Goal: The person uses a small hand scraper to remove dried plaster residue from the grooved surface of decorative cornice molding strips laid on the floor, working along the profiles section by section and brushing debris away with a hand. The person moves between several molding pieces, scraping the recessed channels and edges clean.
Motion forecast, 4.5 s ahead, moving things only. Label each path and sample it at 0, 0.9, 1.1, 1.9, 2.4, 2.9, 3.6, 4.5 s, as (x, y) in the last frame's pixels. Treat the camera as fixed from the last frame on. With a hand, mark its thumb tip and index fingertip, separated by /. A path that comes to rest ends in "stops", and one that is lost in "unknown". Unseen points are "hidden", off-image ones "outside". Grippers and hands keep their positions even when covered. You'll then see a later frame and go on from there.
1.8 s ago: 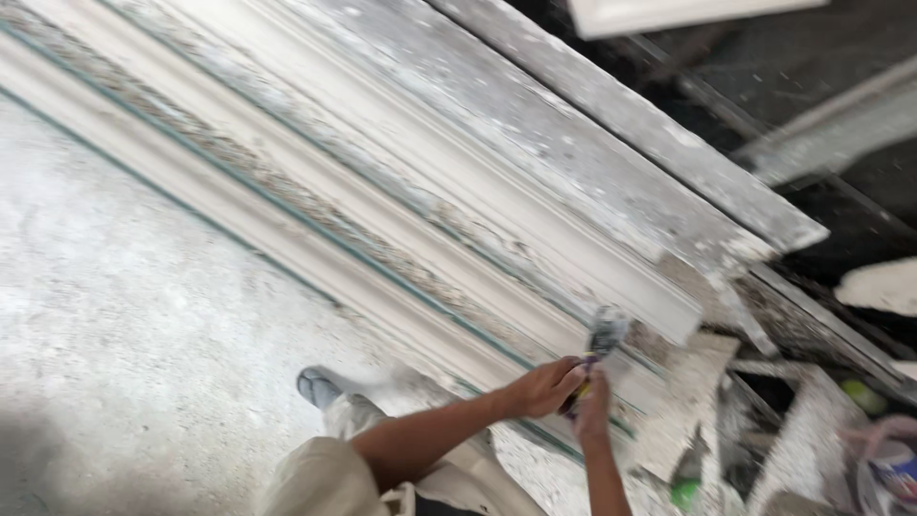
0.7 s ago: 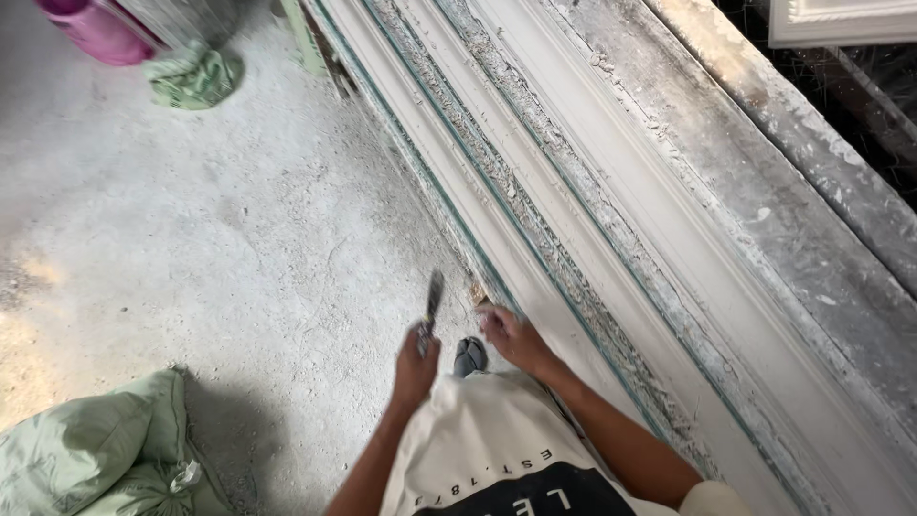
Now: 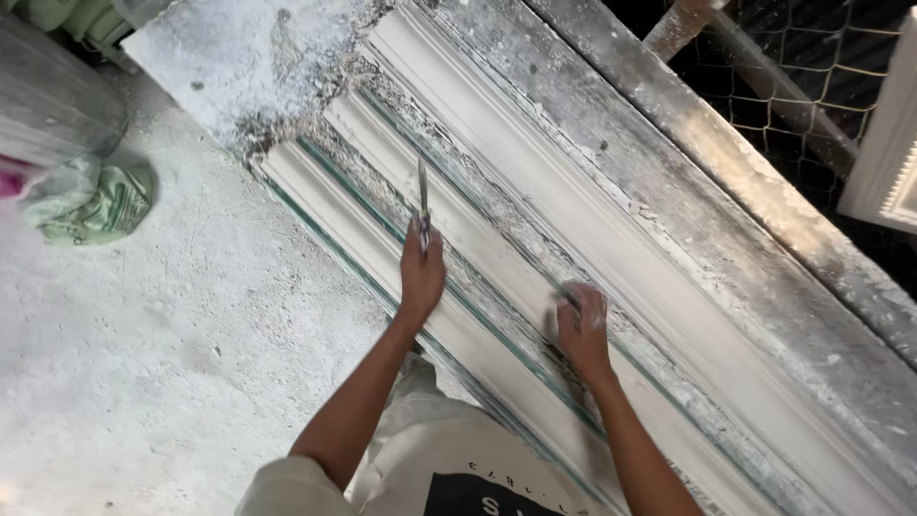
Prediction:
small metal hand scraper: (424, 205) (420, 144) (415, 136) (417, 136) (386, 117) (393, 114) (375, 106) (394, 115)
left hand: (435, 240)/(419, 216) (441, 155)/(411, 143) (440, 154)/(408, 142) (425, 140)/(393, 123) (414, 136)/(388, 128) (410, 114)/(394, 113) (378, 114)/(366, 110) (373, 123)/(387, 124)
right hand: (563, 301)/(566, 286) (536, 260)/(550, 240) (536, 260)/(550, 240) (534, 261)/(549, 243) (536, 264)/(549, 246) (535, 263)/(549, 246) (534, 272)/(549, 253) (518, 334)/(550, 327)

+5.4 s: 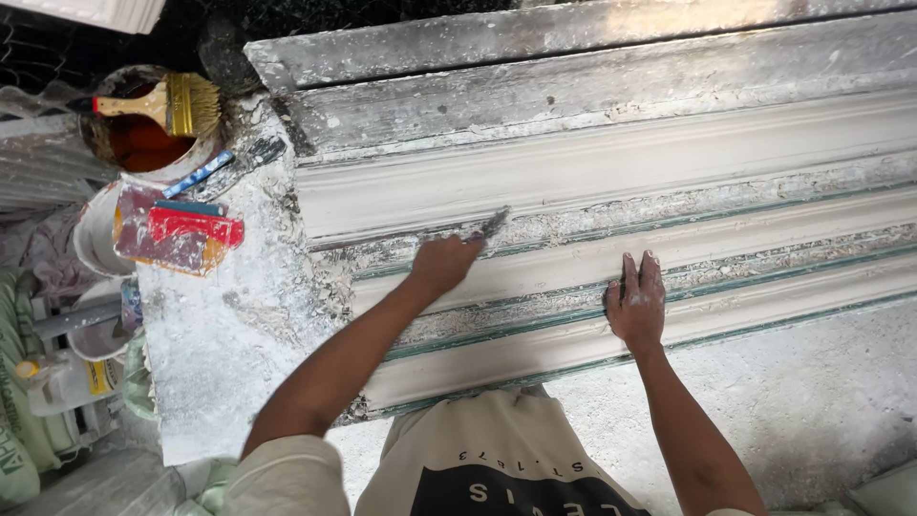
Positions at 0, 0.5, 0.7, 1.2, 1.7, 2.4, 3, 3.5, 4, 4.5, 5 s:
small metal hand scraper: (481, 234) (503, 233) (484, 234) (544, 225) (555, 223) (538, 224) (517, 225) (601, 217) (624, 211) (585, 226) (645, 215)
left hand: (470, 250)/(482, 239) (488, 252)/(498, 247) (468, 256)/(481, 246) (532, 241)/(542, 237) (546, 240)/(553, 238) (529, 245)/(536, 236) (510, 252)/(517, 234) (595, 243)/(601, 226) (613, 237)/(617, 226) (587, 250)/(591, 231) (641, 238)/(647, 223)
right hand: (614, 283)/(628, 253) (612, 284)/(626, 255) (614, 286)/(627, 257) (611, 286)/(625, 257) (608, 288)/(623, 257) (599, 287)/(614, 259) (766, 254)/(785, 232) (768, 255)/(786, 231) (770, 254)/(786, 232) (766, 260)/(782, 238) (766, 261)/(779, 240)

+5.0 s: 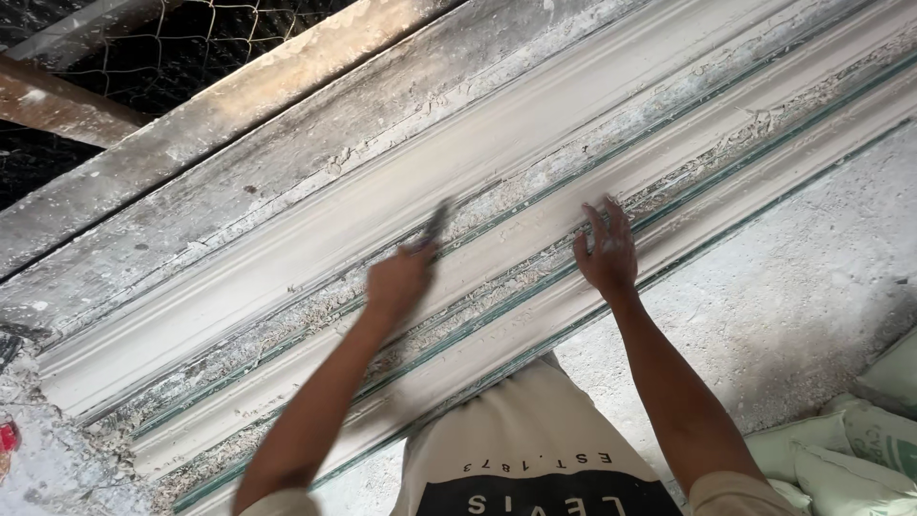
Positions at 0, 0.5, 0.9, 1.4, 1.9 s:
small metal hand scraper: (428, 238) (519, 181) (417, 234) (478, 206) (557, 161)
left hand: (430, 265)/(437, 244) (520, 212)/(518, 196) (425, 261)/(424, 243) (471, 234)/(482, 215) (568, 181)/(552, 172)
right hand: (581, 233)/(587, 205) (568, 244)/(578, 210) (693, 156)/(705, 123) (694, 154)/(706, 123) (703, 154)/(710, 127)

